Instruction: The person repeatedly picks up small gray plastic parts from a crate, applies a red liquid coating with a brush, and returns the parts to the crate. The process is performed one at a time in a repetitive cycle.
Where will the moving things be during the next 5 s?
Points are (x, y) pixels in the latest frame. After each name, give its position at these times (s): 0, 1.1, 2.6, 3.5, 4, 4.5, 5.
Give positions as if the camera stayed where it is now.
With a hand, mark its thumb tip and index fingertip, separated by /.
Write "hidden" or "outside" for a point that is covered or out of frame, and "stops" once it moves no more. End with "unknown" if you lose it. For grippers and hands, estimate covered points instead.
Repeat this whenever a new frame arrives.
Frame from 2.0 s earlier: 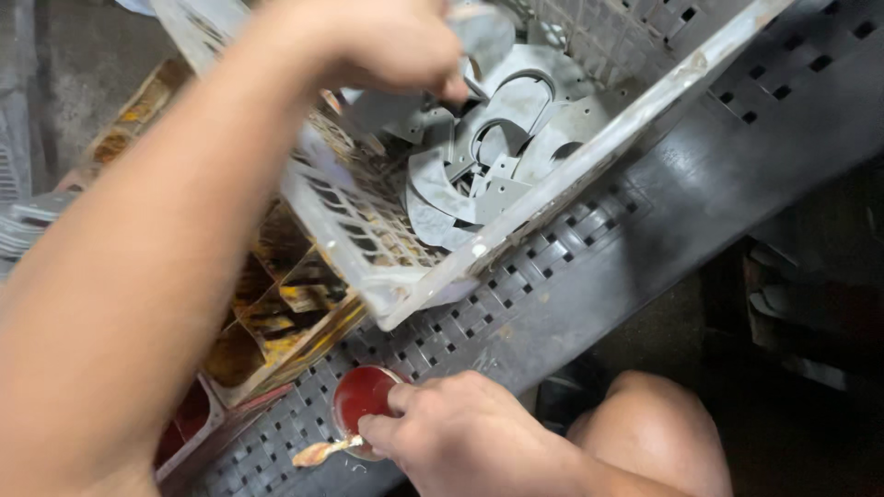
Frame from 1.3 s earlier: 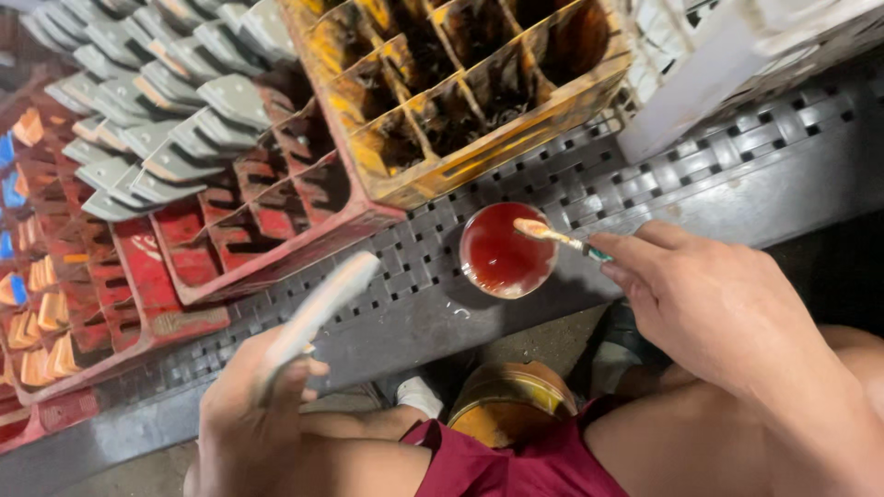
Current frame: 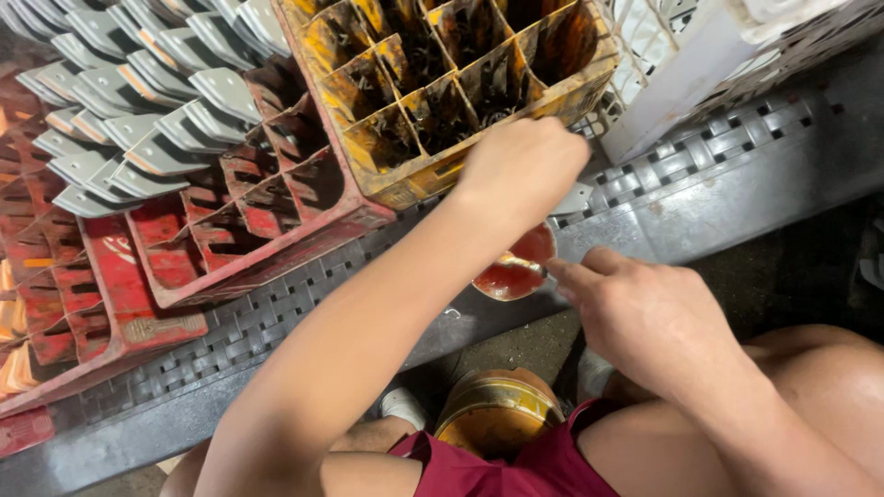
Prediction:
toothbrush with green and white handle: (541, 269) (544, 258) (517, 302) (529, 283) (453, 316) (470, 287) (478, 276)
curved gray plastic part with orange edge stripe: (572, 199) (338, 317) (363, 326) (362, 299) (418, 297) (409, 304) (397, 305)
left hand: (551, 165)/(554, 169) (351, 366)/(316, 336) (361, 354)/(348, 360) (371, 339)/(378, 333) (424, 349)/(436, 331) (420, 355)/(430, 341) (414, 360)/(422, 350)
right hand: (577, 298)/(552, 264) (576, 285)/(561, 256) (543, 328)/(533, 303) (552, 304)/(537, 291) (489, 337)/(463, 312) (497, 310)/(479, 285) (484, 298)/(479, 270)

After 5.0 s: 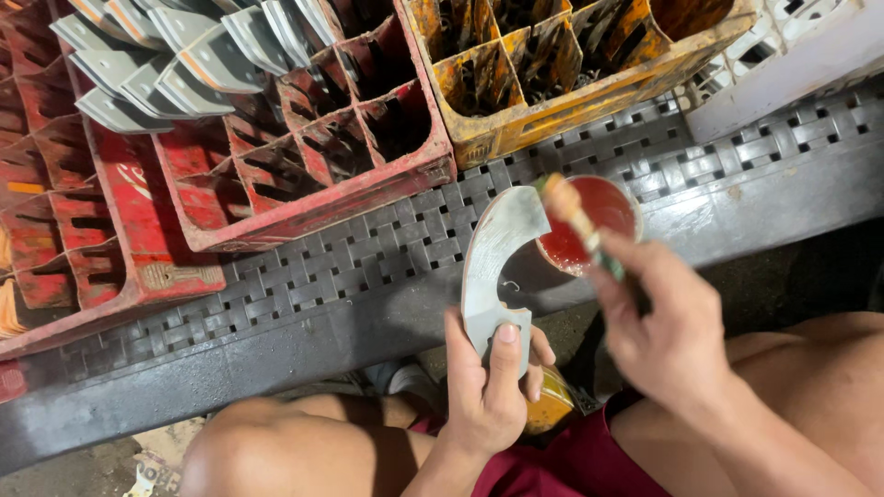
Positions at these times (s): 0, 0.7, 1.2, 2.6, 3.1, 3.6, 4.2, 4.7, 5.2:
toothbrush with green and white handle: (594, 244) (595, 237) (551, 299) (530, 281) (607, 218) (636, 194) (621, 229) (650, 159) (577, 224)
curved gray plastic part with orange edge stripe: (488, 262) (488, 270) (507, 265) (483, 267) (466, 257) (523, 232) (522, 232) (542, 262) (515, 229)
left hand: (505, 325)/(505, 316) (505, 327)/(507, 316) (521, 335)/(512, 315) (505, 329)/(496, 307) (495, 324)/(485, 295) (471, 286)/(474, 231) (448, 281)/(472, 231) (446, 286)/(483, 254) (442, 281)/(463, 226)
right hand: (594, 270)/(600, 238) (599, 261)/(599, 229) (606, 313)/(561, 280) (560, 306)/(547, 267) (609, 243)/(617, 208) (679, 207)/(652, 181) (672, 248)/(649, 218) (704, 178)/(683, 151) (622, 245)/(593, 212)

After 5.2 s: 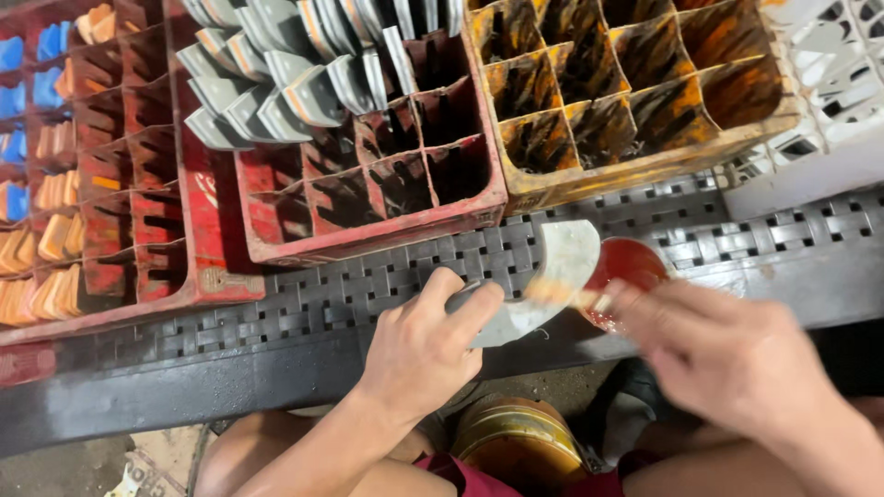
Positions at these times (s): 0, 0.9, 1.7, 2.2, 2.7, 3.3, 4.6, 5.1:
toothbrush with green and white handle: (601, 302) (605, 335) (686, 231) (739, 194) (730, 211) (729, 224) (709, 240) (719, 247)
curved gray plastic part with orange edge stripe: (541, 301) (534, 292) (549, 319) (412, 170) (431, 65) (427, 46) hidden hidden
left hand: (469, 344)/(493, 295) (460, 335)/(486, 287) (456, 345)/(492, 305) (407, 244)/(381, 216) (432, 100)/(384, 82) (423, 89)/(411, 59) unknown
right hand: (644, 326)/(617, 294) (640, 354)/(610, 322) (718, 257)/(711, 221) (745, 215)/(751, 179) (746, 232)/(744, 193) (738, 240)/(737, 200) (720, 256)/(714, 219) (735, 273)/(723, 231)

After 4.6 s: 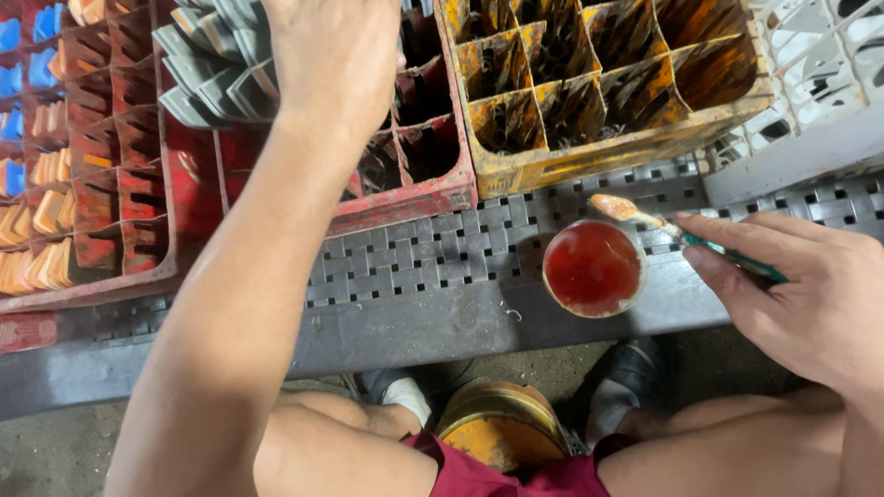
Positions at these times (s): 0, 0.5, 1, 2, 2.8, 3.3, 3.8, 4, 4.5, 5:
toothbrush with green and white handle: (682, 236) (691, 244) (611, 307) (659, 281) (673, 272) (678, 270) (664, 268) (658, 265) (637, 292) (600, 338)
curved gray plastic part: hidden hidden hidden hidden (364, 294) (286, 294) (320, 309) (250, 288) (296, 297) (304, 300)
right hand: (694, 253)/(688, 215) (706, 271)/(696, 228) (662, 342)/(637, 306) (712, 325)/(683, 286) (691, 294)/(680, 261) (701, 287)/(684, 256) (683, 286)/(673, 259) (675, 294)/(666, 264) (670, 326)/(666, 292) (614, 372)/(610, 335)

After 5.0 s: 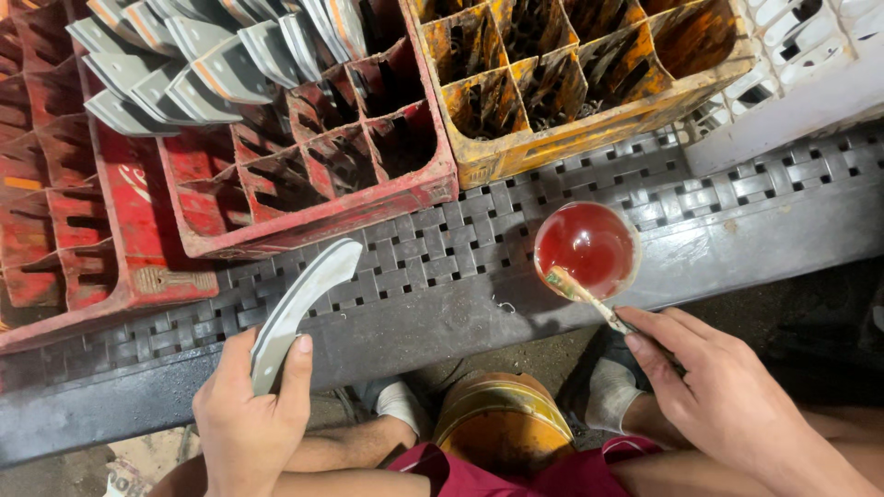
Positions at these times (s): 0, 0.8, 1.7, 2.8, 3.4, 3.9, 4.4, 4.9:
toothbrush with green and white handle: (610, 318) (605, 365) (728, 264) (621, 275) (570, 265) (537, 283) (570, 256) (585, 231)
curved gray plastic part: (297, 306) (302, 297) outside (518, 292) (493, 288) (467, 289) (462, 296) (454, 280)
left hand: (303, 341)/(272, 328) (303, 338)/(279, 324) (75, 332)/(42, 294) (530, 352)/(529, 336) (512, 349)/(511, 331) (494, 349)/(490, 329) (491, 354)/(489, 334) (482, 346)/(480, 331)
right hand: (628, 349)/(620, 313) (655, 377)/(624, 360) (743, 275)/(714, 262) (632, 309)/(626, 270) (600, 306)/(578, 264) (580, 305)/(564, 266) (585, 297)/(573, 250) (591, 280)/(584, 235)

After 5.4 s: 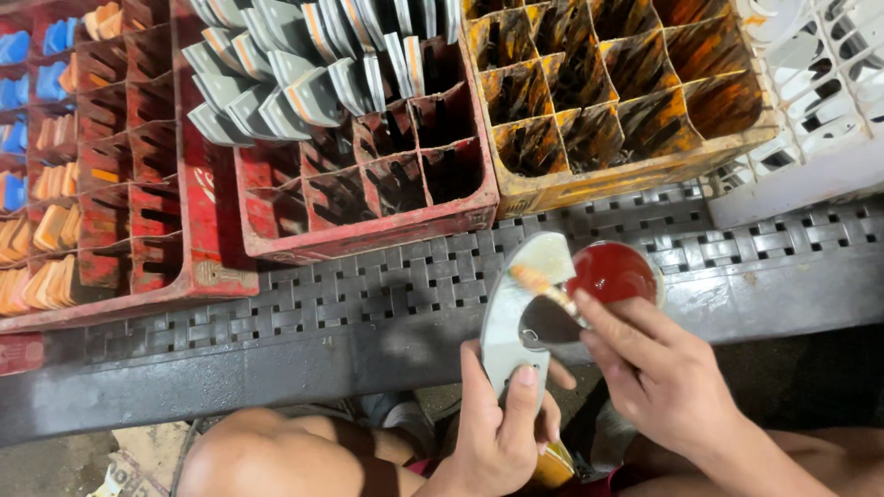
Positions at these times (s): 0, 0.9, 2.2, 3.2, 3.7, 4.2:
toothbrush with green and white handle: (569, 305) (587, 339) (633, 274) (650, 300) (649, 290) (652, 324)
curved gray plastic part: (508, 306) (521, 316) (514, 305) (549, 357) stops
left hand: (523, 366)/(521, 351) (524, 371)/(528, 359) (510, 359)/(501, 319) (475, 390)/(505, 354) (473, 389)/(505, 354) (482, 384)/(514, 350)
right hand: (600, 320)/(593, 273) (636, 362)/(593, 330) (653, 306)/(651, 268) (686, 315)/(663, 297) (682, 321)/(665, 293) (706, 343)/(687, 311)

